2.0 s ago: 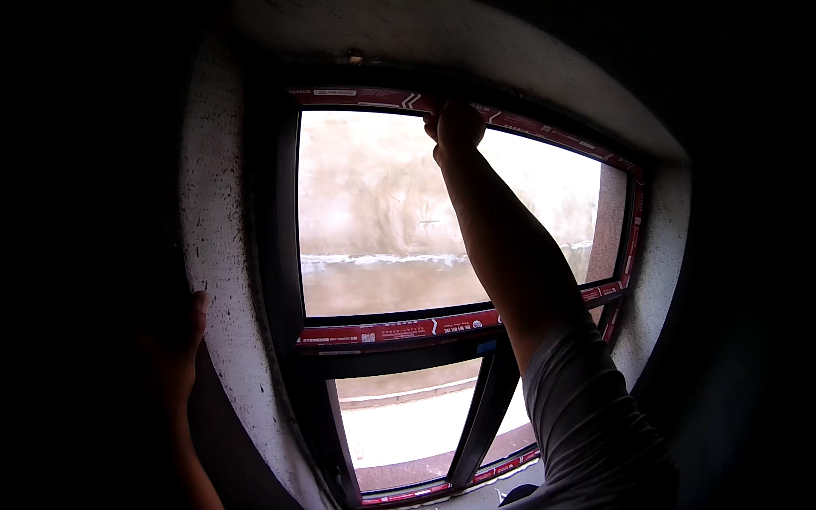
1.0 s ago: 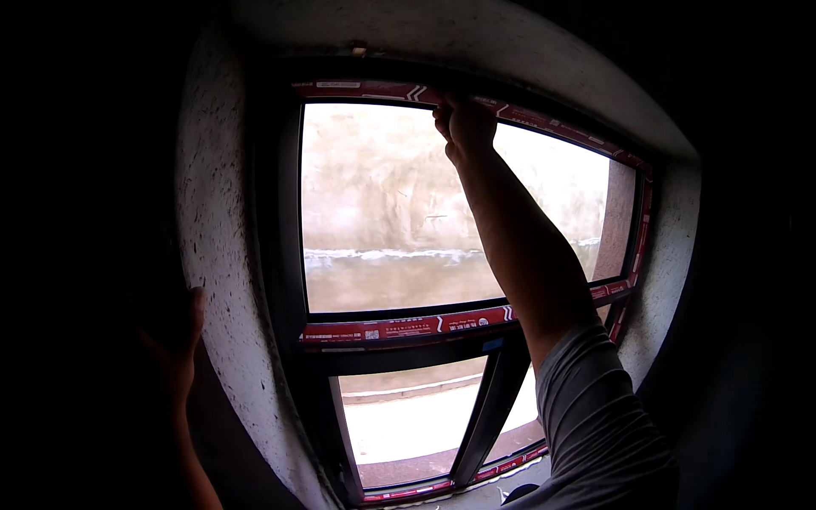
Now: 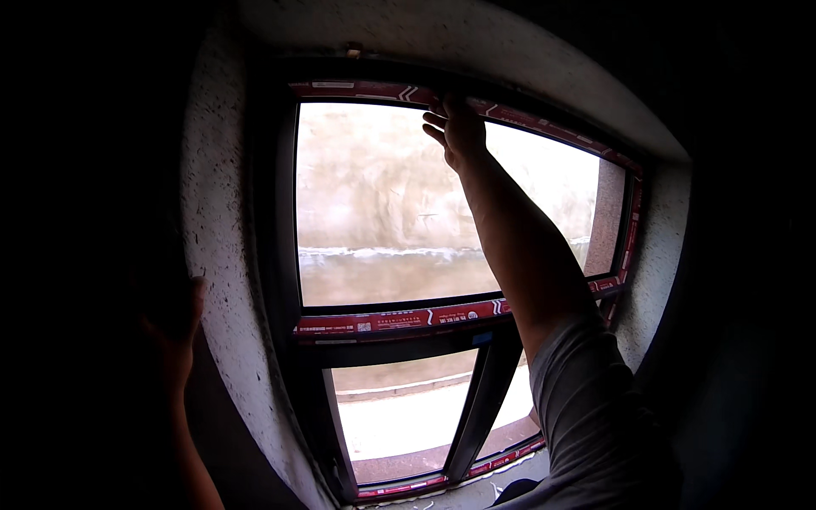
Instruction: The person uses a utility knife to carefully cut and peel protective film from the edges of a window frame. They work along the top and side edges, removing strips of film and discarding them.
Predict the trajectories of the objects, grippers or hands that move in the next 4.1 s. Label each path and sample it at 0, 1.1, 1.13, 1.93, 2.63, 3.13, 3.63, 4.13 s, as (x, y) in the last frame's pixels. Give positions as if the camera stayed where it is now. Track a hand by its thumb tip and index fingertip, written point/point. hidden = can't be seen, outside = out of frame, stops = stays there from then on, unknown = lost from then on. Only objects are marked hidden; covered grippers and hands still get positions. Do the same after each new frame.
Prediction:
long red protective film strip: (548, 126) (648, 306) (653, 312) (594, 347) (467, 258) (434, 375) (455, 362) (449, 356)
short red protective film strip: (351, 89) (351, 89) (351, 89) (351, 89) (364, 93) (303, 438) hidden hidden
left hand: (198, 292)/(133, 249) (173, 291)/(136, 266) (172, 288)/(133, 262) (198, 282)/(138, 244) (213, 285)/(141, 243) (212, 282)/(144, 241) (204, 285)/(139, 249) (195, 284)/(156, 257)
right hand: (449, 92)/(437, 99) (613, 431)/(614, 436) (610, 448)/(611, 451) (573, 262)/(580, 273) (421, 99)/(424, 98) (379, 437)/(380, 425) (448, 309)/(447, 299) (412, 314)/(411, 311)

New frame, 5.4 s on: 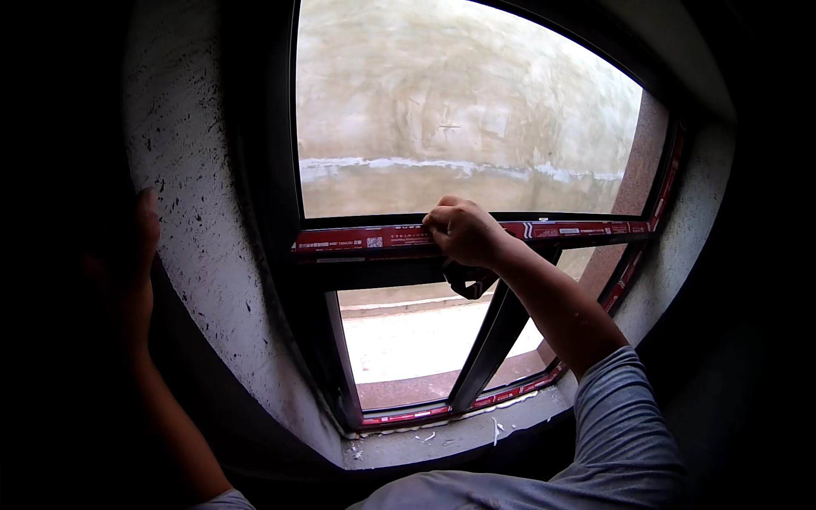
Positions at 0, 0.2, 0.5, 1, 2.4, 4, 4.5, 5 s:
wide red printed film strip: (520, 231) (534, 231) (550, 231) (559, 232) (544, 235) hidden outside (603, 475)
left hand: (150, 211)/(81, 185) (147, 214)/(81, 184) (149, 209)/(83, 182) (154, 207)/(85, 176) (156, 199)/(89, 169) unknown
right hand: (435, 228)/(430, 226) (437, 232)/(437, 227) (434, 232)/(430, 222) (436, 232)/(438, 227) (429, 249)/(438, 238) unknown

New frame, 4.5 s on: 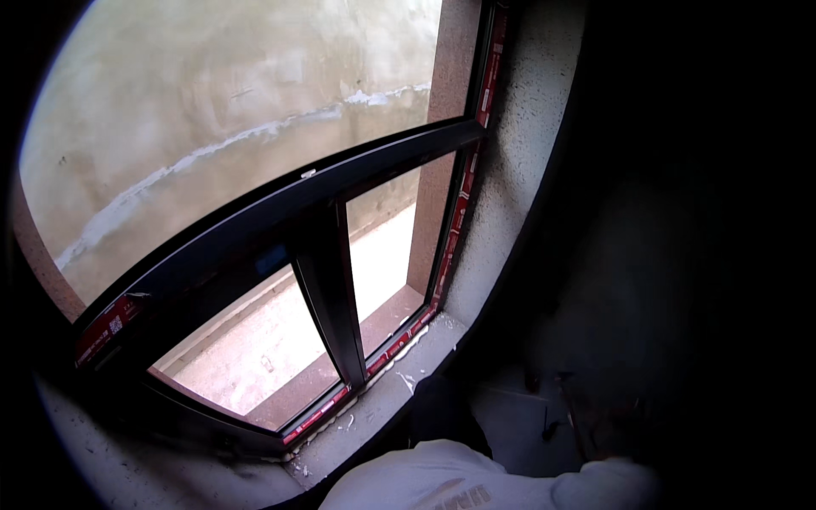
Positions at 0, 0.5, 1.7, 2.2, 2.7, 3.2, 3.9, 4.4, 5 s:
black-handled utility knife: hidden hidden hidden hidden hidden hidden hidden (295, 500) (320, 498)
wide red printed film strip: (574, 421) (537, 407) (136, 402) (314, 457) (424, 365) (500, 350) (533, 425) (580, 445) hidden
right hand: (570, 421)/(576, 423) (527, 328)/(533, 329) unknown

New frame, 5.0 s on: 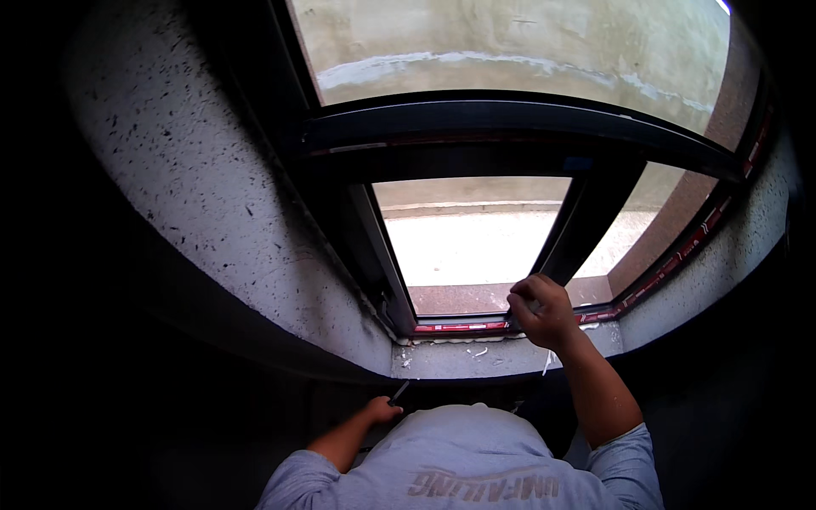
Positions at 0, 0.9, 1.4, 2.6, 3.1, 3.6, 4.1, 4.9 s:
black-handled utility knife: (399, 393) (516, 335) (554, 362) (529, 375) (520, 372) (582, 284) (636, 169) (539, 129)
thin red film strip: (421, 140) (421, 140) (421, 140) (411, 143) (402, 144) (524, 241) (538, 459) hidden
left hand: (402, 410)/(390, 407) (345, 202)/(338, 194) (321, 158)/(315, 159) (317, 149)/(322, 159) (336, 159)/(328, 170) (529, 366)/(528, 359) (539, 432)/(532, 418) (465, 385)/(451, 385)
right hand: (513, 299)/(517, 295) (502, 362)/(506, 356) (541, 381)/(543, 379) (518, 393)/(525, 391) (510, 392)/(521, 389) (552, 302)/(555, 303) (606, 174)/(604, 178) (561, 149)/(577, 141)

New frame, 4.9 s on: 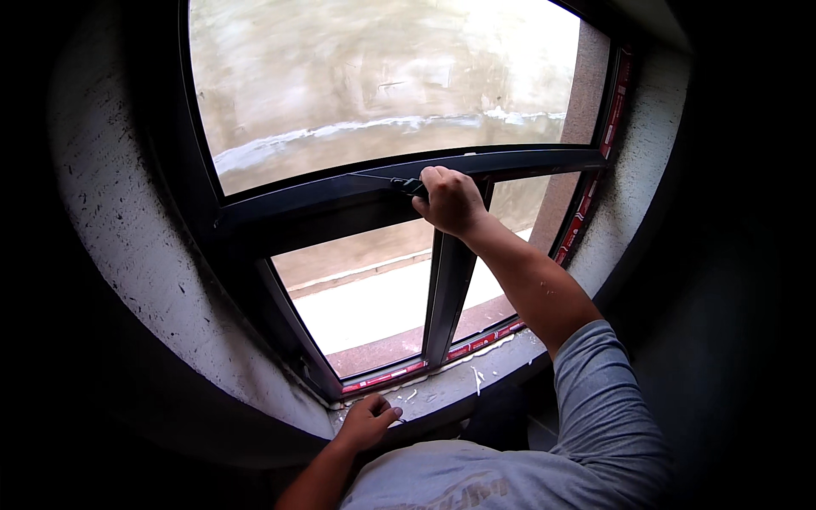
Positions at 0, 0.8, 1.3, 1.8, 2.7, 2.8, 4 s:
black-handled utility knife: (399, 184) (413, 169) (414, 169) (414, 168) (657, 296) (662, 303) (628, 340)
thin dark red film strip: (542, 173) (534, 172) (531, 173) (529, 173) (589, 235) (596, 237) (601, 357)
left hand: (400, 410)/(389, 415) (404, 420)/(394, 423) (408, 419)/(399, 425) (403, 424)/(394, 427) (424, 360)/(418, 360) (436, 348)/(430, 347) (610, 328)/(604, 333)
right hand: (420, 195)/(431, 185) (422, 186)/(438, 186) (427, 187)/(437, 186) (420, 192)/(434, 192) (632, 302)/(637, 305) (638, 311)/(643, 313) (616, 353)/(614, 352)

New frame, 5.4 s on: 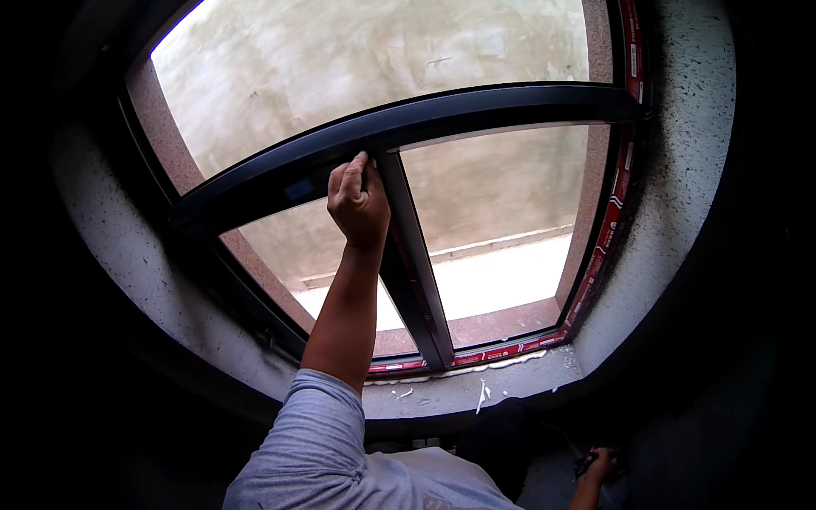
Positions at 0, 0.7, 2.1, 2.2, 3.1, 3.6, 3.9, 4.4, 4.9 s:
black-handled utility knife: (581, 456) (576, 447) hidden hidden hidden hidden (553, 439) (546, 354) (435, 330)
thin dark red film strip: (583, 468) (571, 457) (559, 437) (558, 440) (568, 441) (545, 438) (549, 449) (509, 387) (423, 344)
narrow red film strip: (408, 268) (408, 268) (408, 268) (408, 268) (410, 297) (400, 270) (397, 271) (431, 333) (431, 387)
left hand: (368, 161)/(366, 156) (379, 171)/(377, 167) (372, 167)/(369, 166) (370, 162)/(365, 161) (416, 203)/(408, 205) (372, 157)/(364, 158) (378, 157)/(373, 162) (448, 413)/(442, 407) (425, 449)/(418, 443)
right hand: (598, 450)/(605, 449) (585, 440)/(589, 439) (568, 428)/(572, 428) (567, 431)/(571, 430) (580, 428)/(581, 429) (554, 426)/(559, 427) (560, 437)/(564, 437) (519, 367)/(522, 371) (429, 339)/(429, 337)

